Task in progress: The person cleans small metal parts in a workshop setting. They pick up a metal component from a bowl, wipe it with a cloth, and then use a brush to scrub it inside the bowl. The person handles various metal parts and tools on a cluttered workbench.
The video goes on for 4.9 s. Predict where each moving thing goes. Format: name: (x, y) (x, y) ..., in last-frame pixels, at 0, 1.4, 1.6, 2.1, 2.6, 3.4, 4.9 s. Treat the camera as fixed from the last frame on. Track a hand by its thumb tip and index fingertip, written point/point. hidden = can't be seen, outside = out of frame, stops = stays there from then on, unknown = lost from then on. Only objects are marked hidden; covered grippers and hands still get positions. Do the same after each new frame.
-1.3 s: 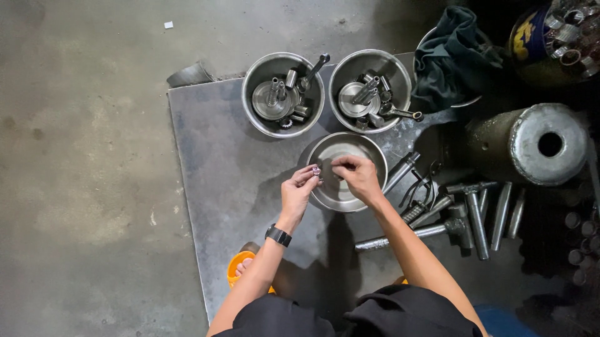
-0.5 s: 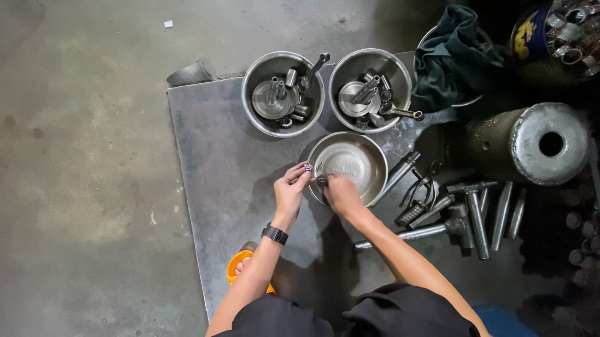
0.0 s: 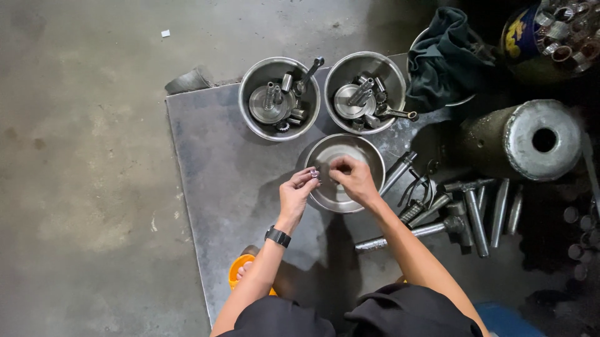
small needle bearing cage: (315, 174) (316, 173) (320, 174) (306, 167) (314, 173) (333, 175) (325, 170)
metal pliers: (419, 184) (419, 184) (419, 184) (419, 184) (419, 184) (419, 184) (342, 178)
left hand: (314, 179)/(316, 172) (316, 181)/(318, 174) (321, 183)/(323, 176) (307, 172)/(310, 168) (315, 179)/(316, 171) (333, 188)/(337, 179) (322, 171)/(327, 168)
right hand: (332, 174)/(332, 170) (329, 173)/(324, 170) (325, 177)/(324, 172) (323, 187)/(327, 182) (333, 175)/(335, 173) (339, 180)/(340, 176) (345, 187)/(349, 174)

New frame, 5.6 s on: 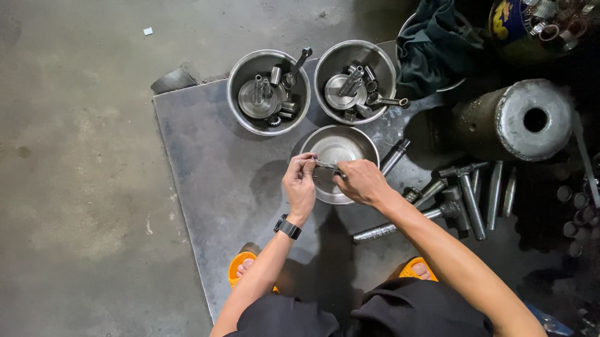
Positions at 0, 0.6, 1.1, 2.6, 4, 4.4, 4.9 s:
small needle bearing cage: (315, 161) (313, 162) (312, 163) (283, 164) (296, 163) (301, 164) (306, 163)
metal pliers: (335, 169) (334, 172) (333, 172) (409, 168) stops
left hand: (312, 160)/(315, 163) (311, 159)/(314, 162) (311, 159)/(313, 165) (280, 167)/(285, 164) (293, 169)/(297, 161) (298, 171)/(302, 162) (303, 170)/(307, 162)
right hand: (335, 179)/(344, 173) (333, 181)/(345, 177) (332, 182)/(340, 170) (307, 183)/(309, 177) (315, 185)/(319, 178) (317, 167)/(316, 163) (313, 167)/(313, 162)

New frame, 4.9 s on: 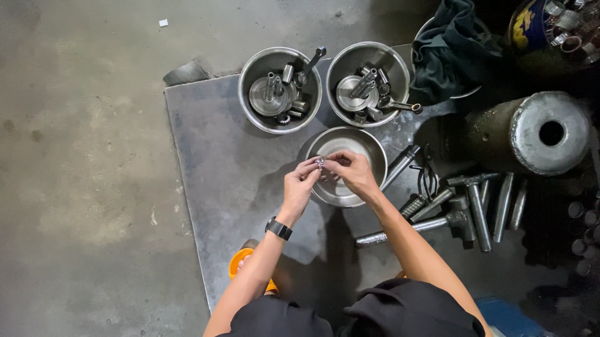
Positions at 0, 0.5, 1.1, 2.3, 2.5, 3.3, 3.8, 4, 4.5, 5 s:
metal pliers: (427, 173) (427, 173) (427, 173) (427, 173) (427, 173) (427, 173) (424, 166) (434, 165) (347, 180) (344, 173)
right hand: (327, 167)/(327, 163) (332, 180)/(338, 175) (327, 168)/(328, 166) (326, 167)/(327, 165) (326, 181)/(329, 174) (326, 169)/(327, 166) (412, 167)/(433, 151) (424, 172)/(436, 169) (349, 188)/(355, 183) (344, 183)/(354, 177)

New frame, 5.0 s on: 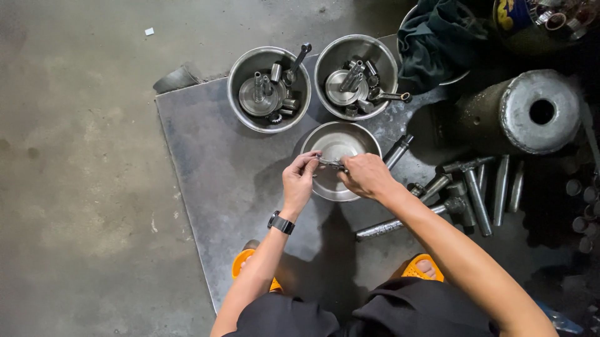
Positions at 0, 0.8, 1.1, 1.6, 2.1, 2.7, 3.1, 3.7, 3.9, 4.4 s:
small needle bearing cage: (317, 157) (314, 156) (313, 157) (307, 148) (306, 158) (299, 162) (306, 165) (298, 164) (292, 163) (300, 165)
metal pliers: (337, 166) (335, 165) (334, 166) (413, 144) (415, 164) stops
left hand: (316, 160)/(321, 158) (314, 157)/(315, 159) (313, 156)/(314, 159) (307, 154)/(312, 153) (306, 162)/(307, 161) (296, 169)/(300, 161) (305, 172)/(308, 163) (298, 171)/(301, 162) (291, 170)/(294, 162) (299, 172)/(302, 164)
right hand: (340, 176)/(349, 168) (337, 174)/(348, 169) (335, 176)/(349, 171) (401, 152)/(410, 149) (342, 172)/(342, 164) (318, 172)/(320, 170) (317, 163)/(317, 164) (315, 174)/(317, 168) (313, 188)/(317, 179) (316, 165)/(312, 162)

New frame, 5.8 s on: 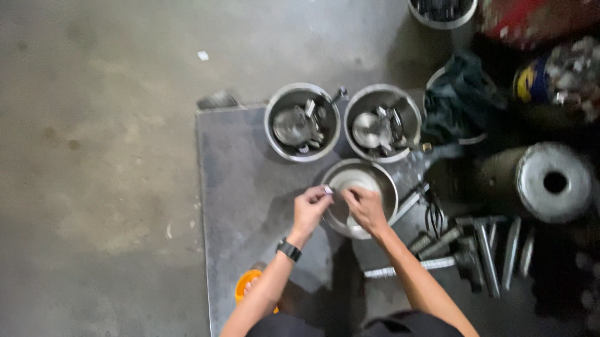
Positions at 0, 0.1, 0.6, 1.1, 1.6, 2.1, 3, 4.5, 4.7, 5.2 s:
small needle bearing cage: (327, 190) (330, 189) (331, 189) (321, 184) (328, 185) (346, 189) (341, 184) (340, 179) (337, 179) (320, 178)
metal pliers: (434, 212) (434, 212) (434, 212) (434, 212) (434, 212) (434, 212) (369, 207) (358, 191) (365, 189) (442, 208)
left hand: (330, 196)/(330, 190) (332, 196)/(333, 191) (330, 196)/(332, 191) (317, 188)/(322, 182) (328, 191)/(330, 185) (344, 196)/(348, 190) (336, 186)/(342, 185) (339, 179)/(339, 183) (334, 178)/(338, 178) (316, 181)/(318, 181)
right hand: (346, 192)/(347, 194) (343, 192)/(345, 196) (336, 194)/(337, 195) (337, 201)/(340, 195) (342, 187)/(340, 183) (356, 189)/(358, 187) (372, 214)/(374, 209) (359, 198)/(370, 196) (366, 196)/(371, 184) (437, 217)/(450, 210)

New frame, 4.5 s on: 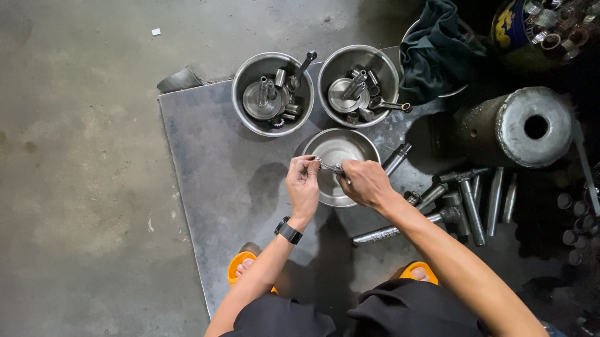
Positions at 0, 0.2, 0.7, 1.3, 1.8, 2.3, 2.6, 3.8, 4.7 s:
small needle bearing cage: (317, 161) (314, 161) (296, 162) hidden hidden hidden hidden hidden hidden
metal pliers: (337, 170) (344, 167) (424, 175) (412, 185) (412, 185) (412, 185) (412, 185) (412, 185) hidden
shallow steel bowl: (340, 168) (340, 168) (340, 168) (340, 168) (330, 175) (343, 161) (358, 162) (498, 231) (565, 170)
left hand: (316, 161)/(317, 165) (311, 160)/(315, 160) (293, 165)/(295, 165) (255, 140)/(255, 138) (296, 181)/(292, 191) (306, 185)/(311, 190) (305, 184)/(305, 171) (443, 218)/(463, 197) (503, 147)/(555, 114)
right hand: (339, 177)/(350, 174) (346, 174)/(350, 162) (419, 185)/(432, 177) (353, 196)/(358, 183) (339, 225)/(338, 222) (354, 204)/(336, 205) (353, 173)/(342, 185) (570, 235)/(563, 227) outside

